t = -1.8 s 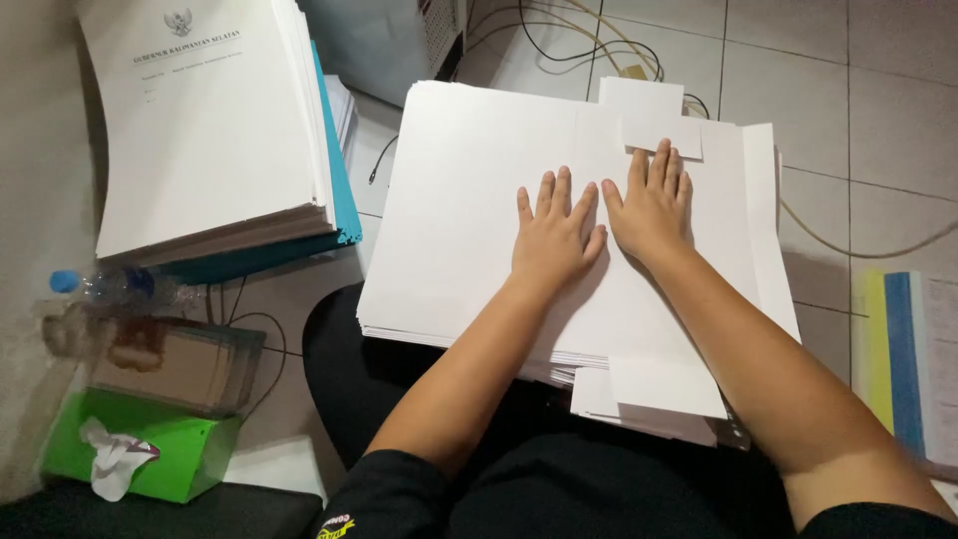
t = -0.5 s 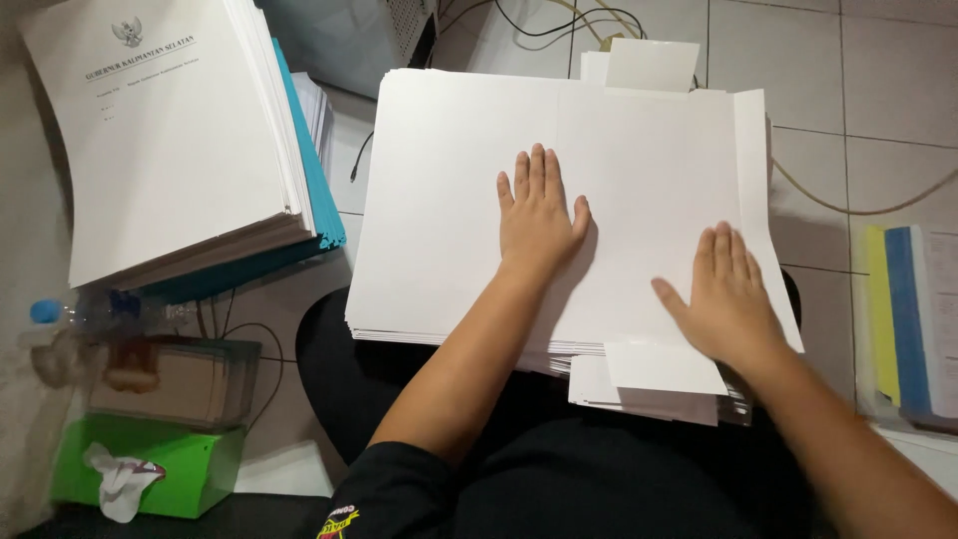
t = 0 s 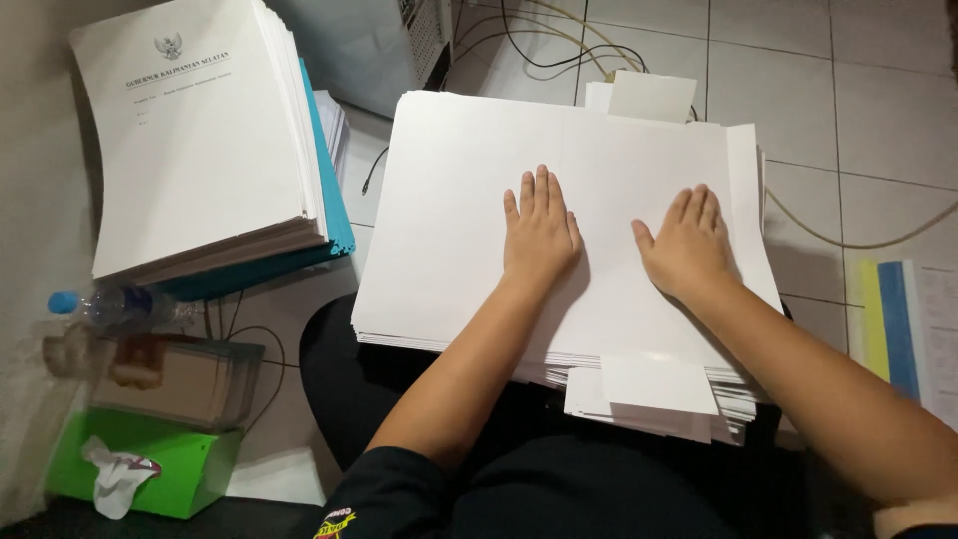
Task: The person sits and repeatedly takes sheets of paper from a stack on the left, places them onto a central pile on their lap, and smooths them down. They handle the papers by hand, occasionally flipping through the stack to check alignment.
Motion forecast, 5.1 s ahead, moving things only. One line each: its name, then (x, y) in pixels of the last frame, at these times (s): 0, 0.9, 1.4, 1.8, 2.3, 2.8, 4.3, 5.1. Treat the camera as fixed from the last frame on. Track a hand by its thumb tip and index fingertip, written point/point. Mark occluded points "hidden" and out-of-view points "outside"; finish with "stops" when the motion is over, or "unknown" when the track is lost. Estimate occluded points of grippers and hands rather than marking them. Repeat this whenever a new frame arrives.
white folder with Garuda emblem (Gubernur Kalimantan Selatan): (192, 135) (192, 135) (192, 135) (192, 135) (184, 140) (268, 195) (666, 251) (662, 248)
left hand: (568, 219)/(551, 182) (557, 219)/(549, 180) (518, 305)/(519, 306) (296, 234)/(266, 203) (262, 205)/(260, 206) (327, 263)/(347, 223) (578, 303)/(574, 226) (573, 302)/(570, 230)
right hand: (631, 225)/(682, 197) (634, 210)/(681, 185) (540, 263)/(534, 224) (545, 267)/(539, 225) (544, 267)/(538, 225) (547, 260)/(540, 227) (757, 321)/(779, 276) (765, 317)/(770, 275)

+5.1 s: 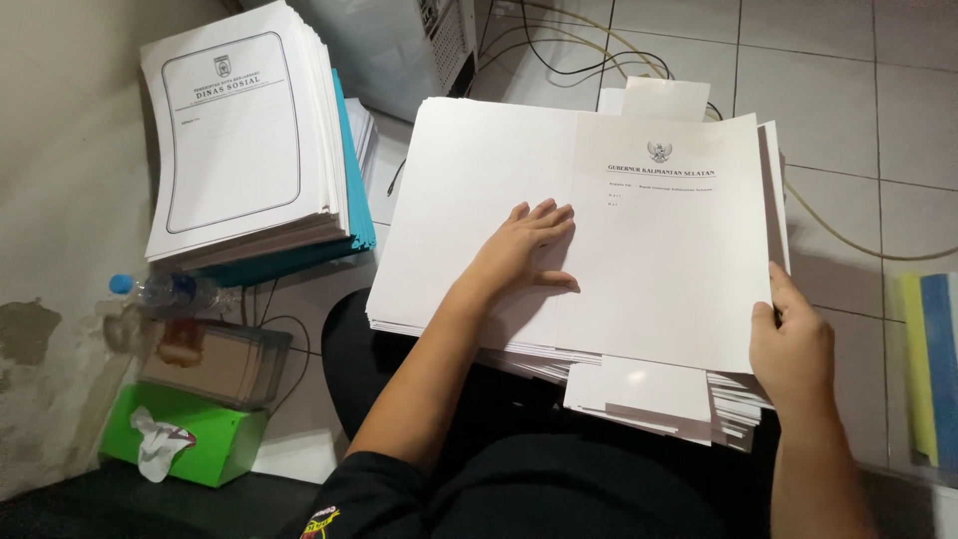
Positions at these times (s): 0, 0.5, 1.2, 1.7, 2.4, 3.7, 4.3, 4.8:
white folder with Garuda emblem (Gubernur Kalimantan Selatan): (666, 240) (663, 242) (645, 195) (567, 231) (575, 232) (569, 232) stops
left hand: (575, 291)/(575, 221) (578, 293)/(564, 241) (553, 248)/(572, 221) (339, 214)/(357, 159) (598, 194)/(595, 171) (623, 224)/(616, 184) (618, 213)/(614, 181) (612, 214)/(612, 183)
right hand: (770, 310)/(778, 269) (769, 306)/(769, 272) (607, 250)/(608, 206) (560, 281)/(560, 242) (653, 280)/(620, 241) (703, 155)/(737, 136) (684, 312)/(697, 260) (700, 321)/(698, 320)

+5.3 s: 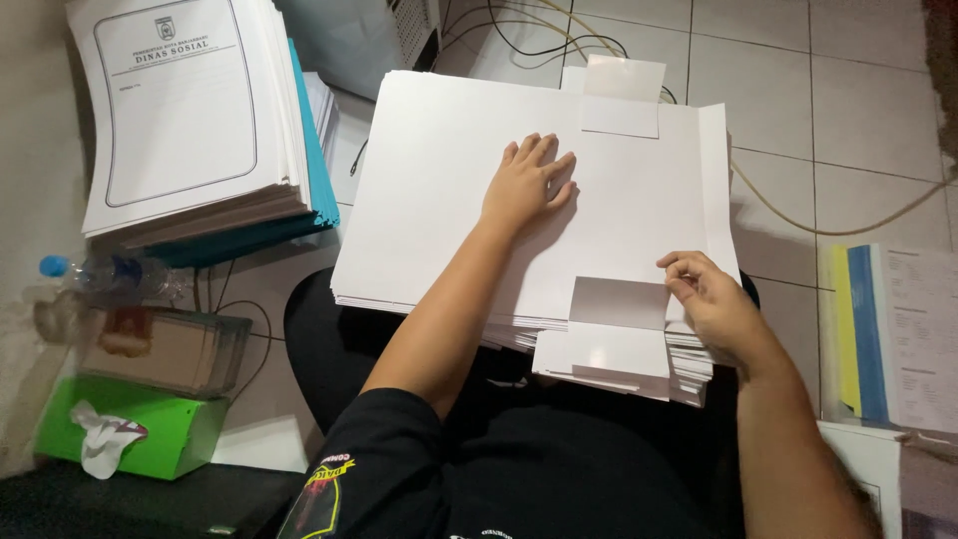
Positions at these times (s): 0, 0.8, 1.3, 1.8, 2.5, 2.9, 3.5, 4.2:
left hand: (572, 188)/(575, 158) (572, 183)/(577, 156) (569, 184)/(574, 153) (561, 176)/(565, 152) (559, 172)/(557, 140) (559, 167)/(555, 135) (568, 180)/(566, 145) (554, 166)/(547, 131)
right hand: (669, 286)/(668, 291) (584, 285)/(614, 250) (580, 142)/(615, 114) (646, 81)/(672, 54) (556, 102)/(580, 93) (659, 165)/(707, 148) (609, 286)/(648, 248) (560, 127)/(596, 102)

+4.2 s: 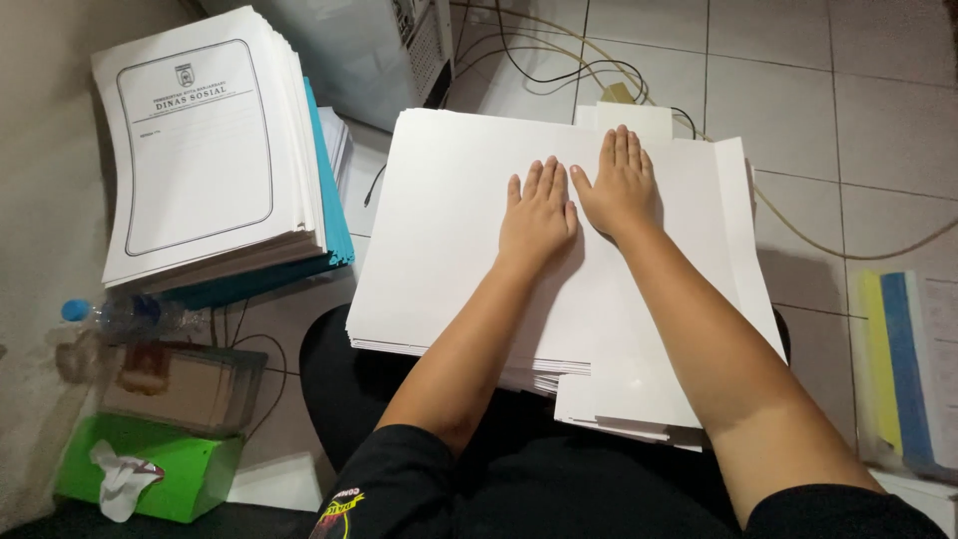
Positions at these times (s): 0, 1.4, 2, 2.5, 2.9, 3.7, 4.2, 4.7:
white Dinas Sosial folder: (195, 150) (195, 150) (195, 150) (195, 150) (192, 149) (193, 152) (252, 178) (568, 215)
left hand: (569, 205)/(561, 168) (586, 206)/(575, 169) (313, 211)/(274, 181) (285, 229)/(280, 232) (274, 221)/(279, 218) (266, 216)/(268, 212) (334, 252)/(344, 212) (610, 341)/(668, 322)
right hand: (575, 166)/(612, 139) (594, 220)/(621, 185) (511, 282)/(497, 240) (510, 281)/(497, 242) (513, 281)/(499, 242) (513, 279)/(499, 241) (514, 277)/(502, 239) (646, 261)/(632, 253)

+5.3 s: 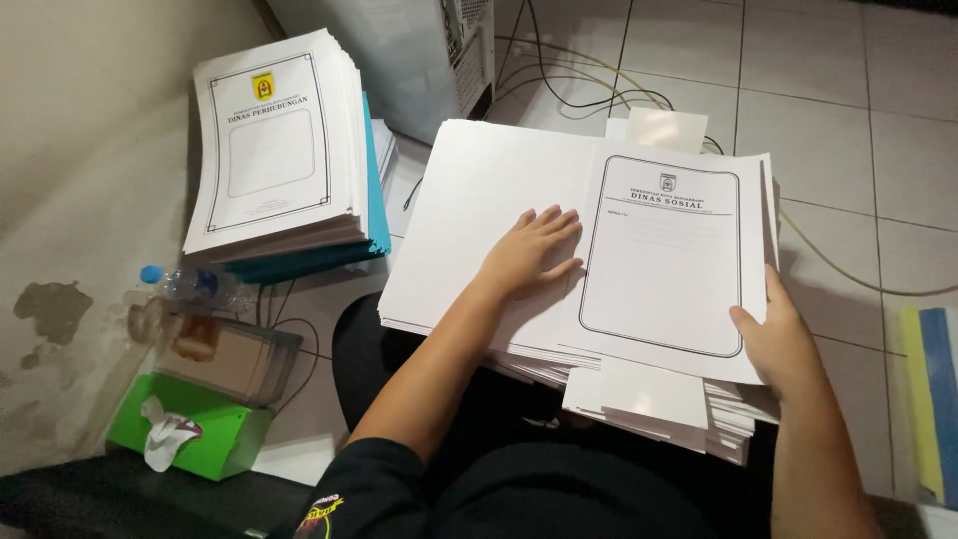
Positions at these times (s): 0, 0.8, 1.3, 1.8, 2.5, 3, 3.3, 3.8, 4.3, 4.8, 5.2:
white Dinas Sosial folder: (663, 258) (662, 260) (662, 260) (679, 236) (634, 169) (588, 245) (588, 247) (586, 249) (577, 249) (576, 245) (584, 248)
left hand: (578, 263)/(580, 227) (582, 284)/(580, 236) (586, 284)/(580, 236) (578, 258)/(587, 224) (557, 239)/(569, 217) (446, 193)/(411, 172) (591, 220)/(596, 187) (586, 215)/(590, 191) (585, 216)/(588, 194) (589, 219)/(588, 192) (589, 217)/(586, 186)
right hand: (739, 309)/(770, 266) (743, 307)/(770, 277) (750, 300)/(764, 273) (843, 222)/(822, 210) (577, 289)/(587, 249) (560, 299)/(570, 247) (564, 301)/(576, 256) (695, 318)/(661, 269) (778, 351)/(757, 313) (690, 280)/(744, 244) (692, 185)/(718, 154)

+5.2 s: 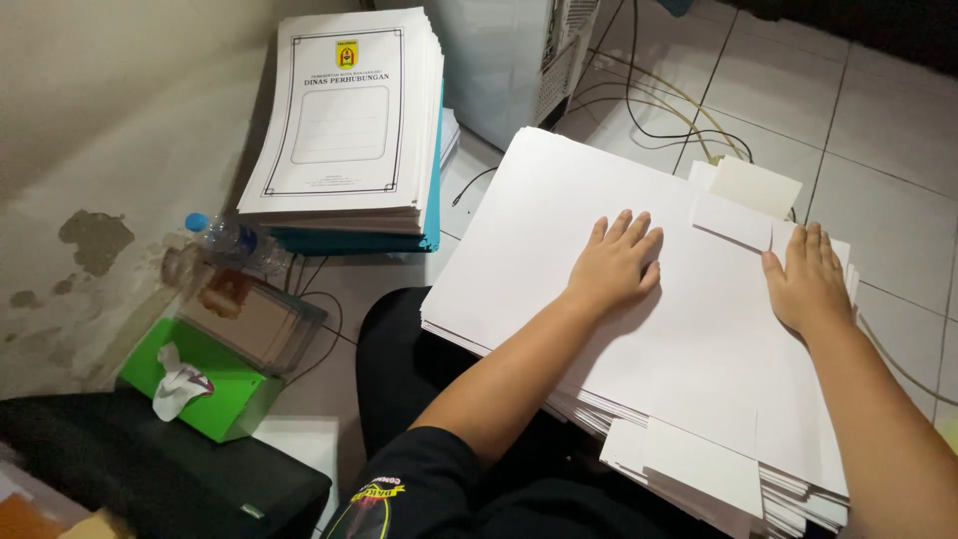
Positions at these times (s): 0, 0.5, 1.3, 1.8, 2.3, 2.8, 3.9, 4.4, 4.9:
right hand: (770, 255)/(803, 228) (742, 345)/(769, 302) (779, 410)/(762, 439) (660, 444)/(661, 387) (660, 307)/(691, 271) (695, 233)/(732, 213) (770, 286)/(833, 276) (761, 285)/(823, 271) (694, 231)/(726, 200)

